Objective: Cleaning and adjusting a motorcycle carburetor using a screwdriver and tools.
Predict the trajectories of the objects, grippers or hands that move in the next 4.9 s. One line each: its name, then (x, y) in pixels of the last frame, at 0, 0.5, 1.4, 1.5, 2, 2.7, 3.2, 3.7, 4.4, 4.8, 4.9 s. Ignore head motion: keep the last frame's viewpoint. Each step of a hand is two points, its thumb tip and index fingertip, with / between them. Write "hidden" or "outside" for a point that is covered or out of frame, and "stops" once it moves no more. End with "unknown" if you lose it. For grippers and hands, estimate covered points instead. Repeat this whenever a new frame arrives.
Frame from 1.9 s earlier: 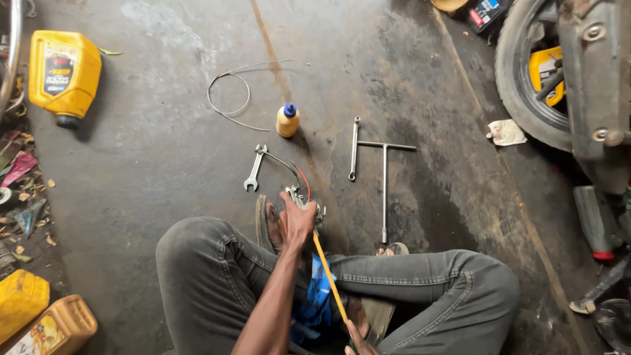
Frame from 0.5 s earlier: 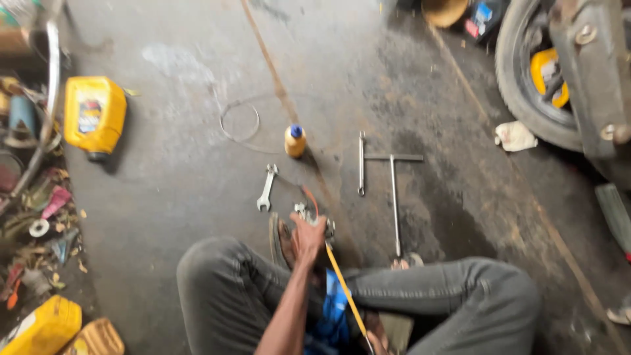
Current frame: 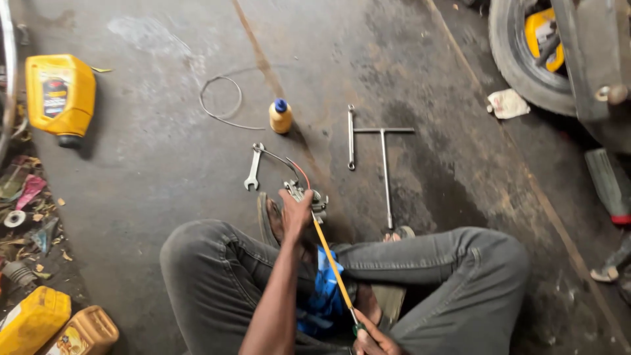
long yellow screwdriver with green handle: (338, 278) (342, 280) (338, 285) (339, 287) (340, 285) (341, 282) (343, 285) (333, 289) stops
left hand: (310, 190)/(290, 192) (312, 195)/(283, 195) (305, 198)/(290, 198) (304, 200)/(289, 200) (307, 201)/(291, 201) (306, 202)/(289, 200) (309, 199)/(289, 198) (294, 190)/(307, 192) (284, 191)/(299, 187) (275, 182)/(297, 184) (277, 182)/(298, 184)
right hand: (362, 337)/(354, 316) (362, 332)/(360, 303) (355, 330)/(348, 312) (355, 329)/(347, 312) (356, 326)/(348, 309) (357, 328)/(359, 306) (364, 335)/(357, 312) (356, 348)/(351, 321) stops

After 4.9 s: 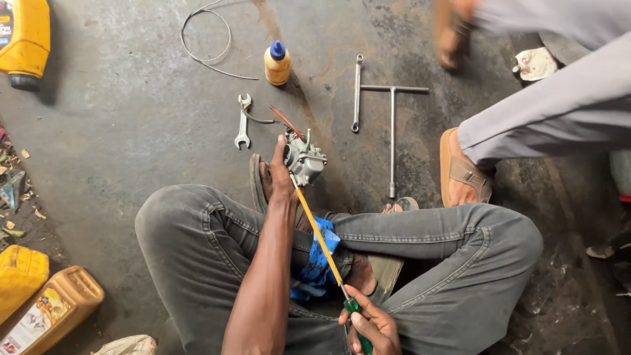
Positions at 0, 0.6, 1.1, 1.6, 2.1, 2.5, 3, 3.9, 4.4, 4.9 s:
silver carburetor with hoses: (304, 160) (305, 156) (301, 153) (300, 153) (303, 158) (311, 162) (316, 165) (309, 157) (310, 159) (315, 162)
left hand: (278, 136)/(302, 140) (273, 136)/(276, 129) (284, 138)/(292, 132) (281, 139)/(296, 133) (287, 143)/(289, 138) (296, 146)/(301, 149) (301, 146)/(305, 151) (294, 140)/(307, 140) (296, 145)/(300, 147) (297, 144)/(301, 147)
right hand: (356, 319)/(347, 290) (356, 316)/(348, 289) (357, 313)/(348, 286) (362, 305)/(348, 283) (348, 306)/(343, 283) (347, 302)/(342, 281) (341, 301)/(343, 278) (345, 297)/(344, 270) (343, 296)/(342, 272) (343, 294)/(346, 267)

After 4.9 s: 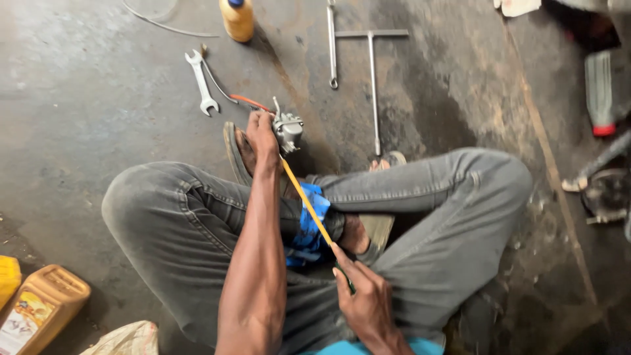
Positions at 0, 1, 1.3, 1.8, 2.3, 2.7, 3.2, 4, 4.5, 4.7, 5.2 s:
silver carburetor with hoses: (288, 130) (277, 121) (279, 122) (282, 121) (276, 120) (276, 120) (286, 123) stops
long yellow screwdriver with green handle: (321, 228) (328, 217) (336, 213) (323, 220) (329, 221) (326, 221) (327, 229) (326, 235) (323, 236) (325, 235) (320, 243)
left hand: (266, 112)/(270, 115) (252, 106)/(257, 105) (254, 107)/(257, 106) (257, 107)/(260, 108) (252, 108)/(254, 109) (253, 110)/(254, 108) (264, 108)/(265, 107) stops
right hand: (332, 268)/(333, 240) (359, 250)/(348, 241) (360, 252)/(362, 228) (342, 264)/(333, 249) (364, 271)/(351, 245) (347, 265)/(348, 237) (351, 260)/(335, 266) (335, 245)/(323, 250) (327, 233)/(316, 243) (317, 236)/(324, 237) (316, 249)/(316, 244)

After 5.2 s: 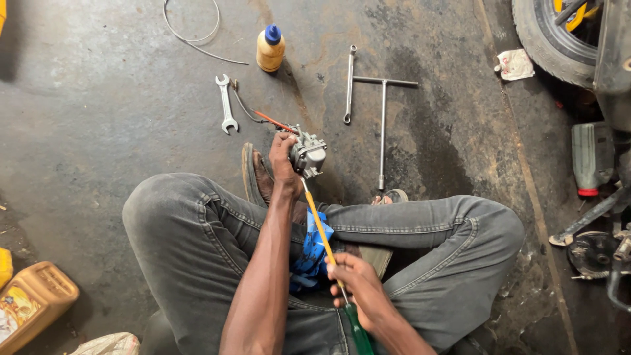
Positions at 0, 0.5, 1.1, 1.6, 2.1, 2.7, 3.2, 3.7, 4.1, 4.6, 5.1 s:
silver carburetor with hoses: (308, 154) (306, 153) (308, 155) (307, 155) (307, 154) (309, 153) (312, 157) (314, 150) (313, 152) (304, 148) (298, 143)
long yellow screwdriver with green handle: (334, 266) (349, 261) (341, 255) (338, 252) (338, 252) (339, 249) (360, 130) (348, 126) (341, 123) (352, 184) (325, 254)
left hand: (290, 136)/(294, 137) (289, 138)/(292, 138) (290, 141)/(293, 140) (289, 140)/(292, 140) (290, 141)/(293, 140) (292, 139)/(294, 138) (297, 143)/(294, 141) (296, 144)/(298, 143) (294, 131)/(302, 141) (285, 138)/(300, 132) (277, 134)/(296, 126)
right hand: (331, 271)/(329, 267) (354, 316)/(357, 279) (350, 292)/(350, 267) (346, 283)/(343, 261) (348, 285)/(343, 264) (348, 284)/(345, 262) (332, 168)/(343, 164) (317, 162)/(333, 155) (317, 170)/(336, 159) (356, 242)/(359, 218) (345, 309)/(343, 283)

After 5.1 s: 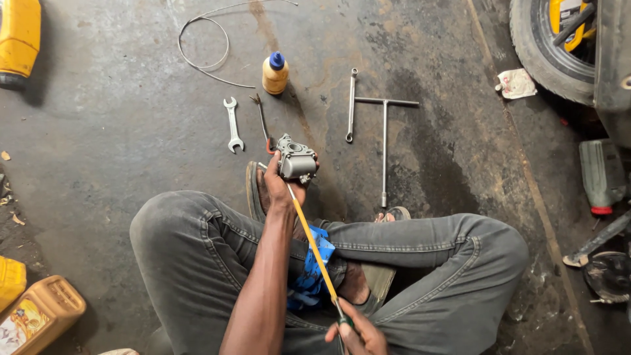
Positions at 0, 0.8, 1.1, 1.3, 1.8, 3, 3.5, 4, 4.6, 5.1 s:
left hand: (276, 153)/(295, 145) (280, 153)/(297, 145) (283, 154)/(287, 152) (282, 154)/(284, 154) (276, 154)/(289, 152) (280, 161)/(290, 158) (284, 167)/(290, 168) (282, 167)/(289, 166) (283, 170)/(288, 167) (279, 166)/(290, 158)
right hand: (345, 328)/(343, 301) (346, 308)/(335, 286) (340, 310)/(334, 286) (342, 309)/(340, 283) (341, 310)/(343, 279) (337, 310)/(331, 284) (338, 309)/(330, 286) (334, 303)/(328, 281) (338, 315)/(341, 285) (340, 310)/(335, 284)

